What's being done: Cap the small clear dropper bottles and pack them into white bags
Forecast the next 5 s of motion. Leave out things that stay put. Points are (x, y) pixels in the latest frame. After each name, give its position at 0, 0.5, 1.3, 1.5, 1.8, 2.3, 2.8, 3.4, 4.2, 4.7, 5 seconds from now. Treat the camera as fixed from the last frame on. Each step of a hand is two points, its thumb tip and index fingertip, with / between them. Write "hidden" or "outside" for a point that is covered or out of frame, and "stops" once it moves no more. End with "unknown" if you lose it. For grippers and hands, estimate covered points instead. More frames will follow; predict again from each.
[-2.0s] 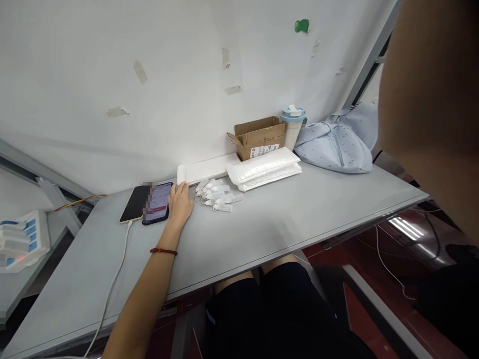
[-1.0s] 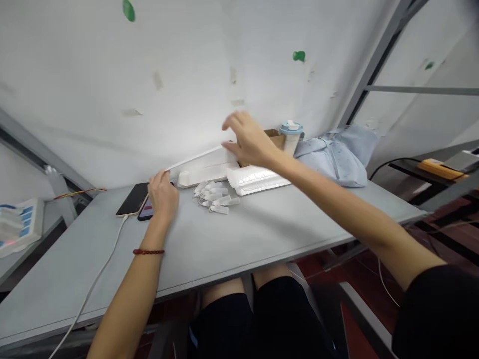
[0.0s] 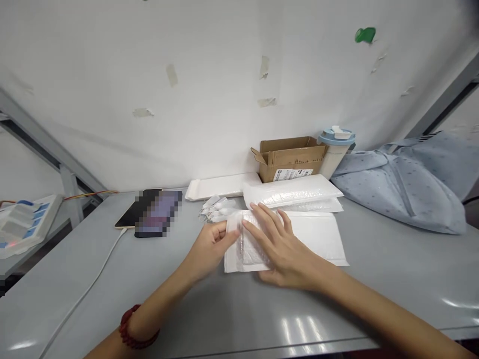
white bubble mailer: (288, 240) (288, 238) (294, 227) (294, 226) (293, 227) (293, 235) (293, 229) (294, 229) (297, 235) (299, 241) (299, 243)
small clear dropper bottle: hidden hidden (212, 208) (206, 205) (223, 212) (244, 225) hidden hidden hidden hidden hidden
small clear dropper bottle: hidden hidden hidden hidden hidden hidden hidden (207, 204) (225, 213) (231, 220) (234, 222)
left hand: (244, 230)/(243, 240) (244, 231)/(241, 238) (215, 209)/(215, 213) (207, 203)/(206, 208) (225, 213)/(223, 216) (239, 228)/(242, 234) (211, 208)/(212, 207) (207, 203)/(207, 206) (224, 210)/(223, 211) (228, 214)/(226, 215) (230, 215)/(228, 217)
right hand: (259, 265)/(243, 223) (263, 253)/(247, 219) (268, 224)/(263, 203) (268, 224)/(263, 203) (267, 228)/(259, 206) (265, 236)/(253, 215) (267, 229)/(259, 208) (267, 228)/(260, 207) (266, 231)/(257, 211) (263, 233)/(255, 215) (261, 235)/(254, 216)

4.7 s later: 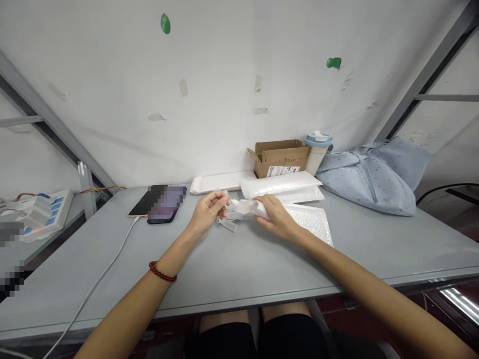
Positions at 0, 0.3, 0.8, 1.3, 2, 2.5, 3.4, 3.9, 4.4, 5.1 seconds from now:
small clear dropper bottle: (232, 203) (235, 205) (242, 212) (249, 217) (253, 224) hidden hidden hidden hidden hidden
small clear dropper bottle: hidden hidden hidden hidden hidden hidden hidden hidden (214, 201) (232, 211)
left hand: (230, 198)/(227, 201) (232, 198)/(230, 202) (240, 210)/(239, 209) (246, 213)/(255, 226) (253, 219)/(249, 231) (240, 204)/(252, 216) (250, 222)/(247, 229) (235, 216)/(230, 215) (213, 201)/(211, 205) (231, 209)/(228, 212)
right hand: (258, 216)/(251, 202) (256, 217)/(251, 203) (258, 223)/(251, 208) (255, 227)/(250, 210) (254, 233)/(247, 209) (257, 224)/(250, 198) (255, 230)/(246, 208) (258, 227)/(247, 209) (266, 217)/(255, 199) (263, 219)/(254, 201)

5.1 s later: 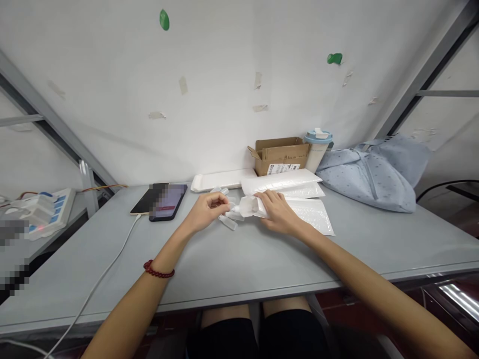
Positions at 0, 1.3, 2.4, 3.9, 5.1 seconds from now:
white bubble mailer: (287, 213) (284, 218) (281, 220) (269, 220) (277, 207)
small clear dropper bottle: (233, 208) (248, 211) hidden hidden hidden
left hand: (232, 206)/(229, 209) (247, 213)/(243, 207) (256, 230)/(252, 226) (250, 221)/(244, 220) (233, 194)/(234, 208)
right hand: (264, 217)/(254, 198) (258, 223)/(247, 207) (256, 238)/(237, 219) (257, 228)/(238, 209) (259, 211)/(249, 209)

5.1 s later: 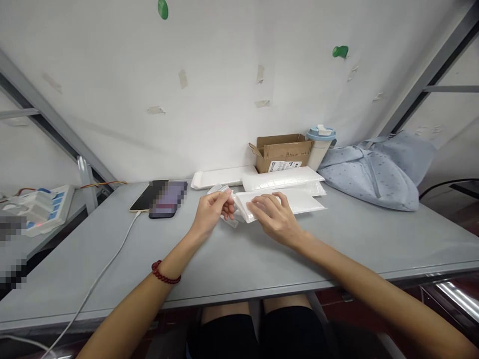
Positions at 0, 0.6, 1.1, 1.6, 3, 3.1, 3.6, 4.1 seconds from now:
white bubble mailer: (279, 204) (294, 212) (298, 216) stops
white bubble mailer: (224, 177) (224, 177) (224, 177) (223, 177) (220, 153) (235, 156) (235, 165) (220, 172)
white bubble mailer: hidden hidden hidden hidden (229, 165) (239, 174) (236, 178) (222, 178)
left hand: (234, 192)/(234, 206) (260, 219)/(261, 219) (240, 207)/(243, 200) (193, 197)/(199, 186) (195, 177)/(189, 186) (207, 183)/(201, 191) (204, 182)/(198, 189) (193, 184)/(193, 187)
right hand: (260, 208)/(250, 207) (260, 203)/(261, 209) (259, 207)/(260, 203) (257, 208)/(255, 203) (261, 201)/(257, 192) (264, 199)/(259, 187) stops

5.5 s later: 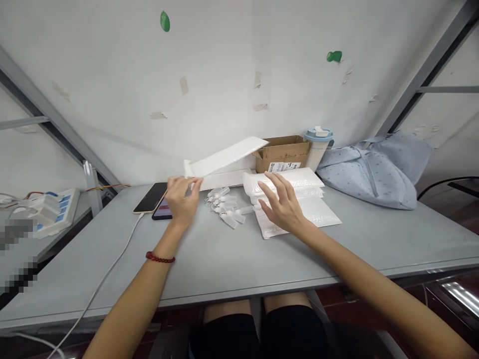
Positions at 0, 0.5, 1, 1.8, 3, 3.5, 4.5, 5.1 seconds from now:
white bubble mailer: (225, 158) (279, 194) (281, 199) (281, 205) (285, 202) (285, 203) stops
left hand: (203, 181)/(202, 183) (243, 213)/(255, 209) (242, 203)/(245, 195) (255, 223)/(254, 211) (210, 193)/(212, 196) (211, 184)/(213, 188) (205, 196)/(208, 197) (206, 197)/(207, 200)
right hand: (265, 199)/(257, 184) (258, 213)/(259, 181) (261, 208)/(261, 182) (255, 215)/(249, 197) (267, 203)/(258, 190) (266, 205)/(258, 190) stops

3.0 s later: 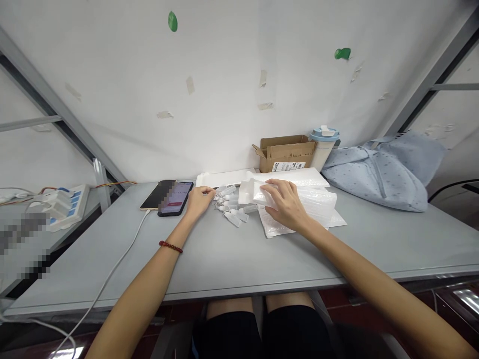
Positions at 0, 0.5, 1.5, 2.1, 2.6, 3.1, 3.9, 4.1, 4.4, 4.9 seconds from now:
small clear dropper bottle: hidden hidden hidden (213, 194) (214, 187) (229, 192) (244, 200) hidden hidden hidden
left hand: (214, 191)/(216, 194) (216, 183)/(217, 187) (209, 195)/(212, 196) (210, 195)/(210, 198) (211, 185)/(212, 187) (225, 191)/(227, 194) (239, 199)/(242, 202) (248, 207)/(252, 210) (230, 196)/(231, 194) (214, 204)/(214, 205)

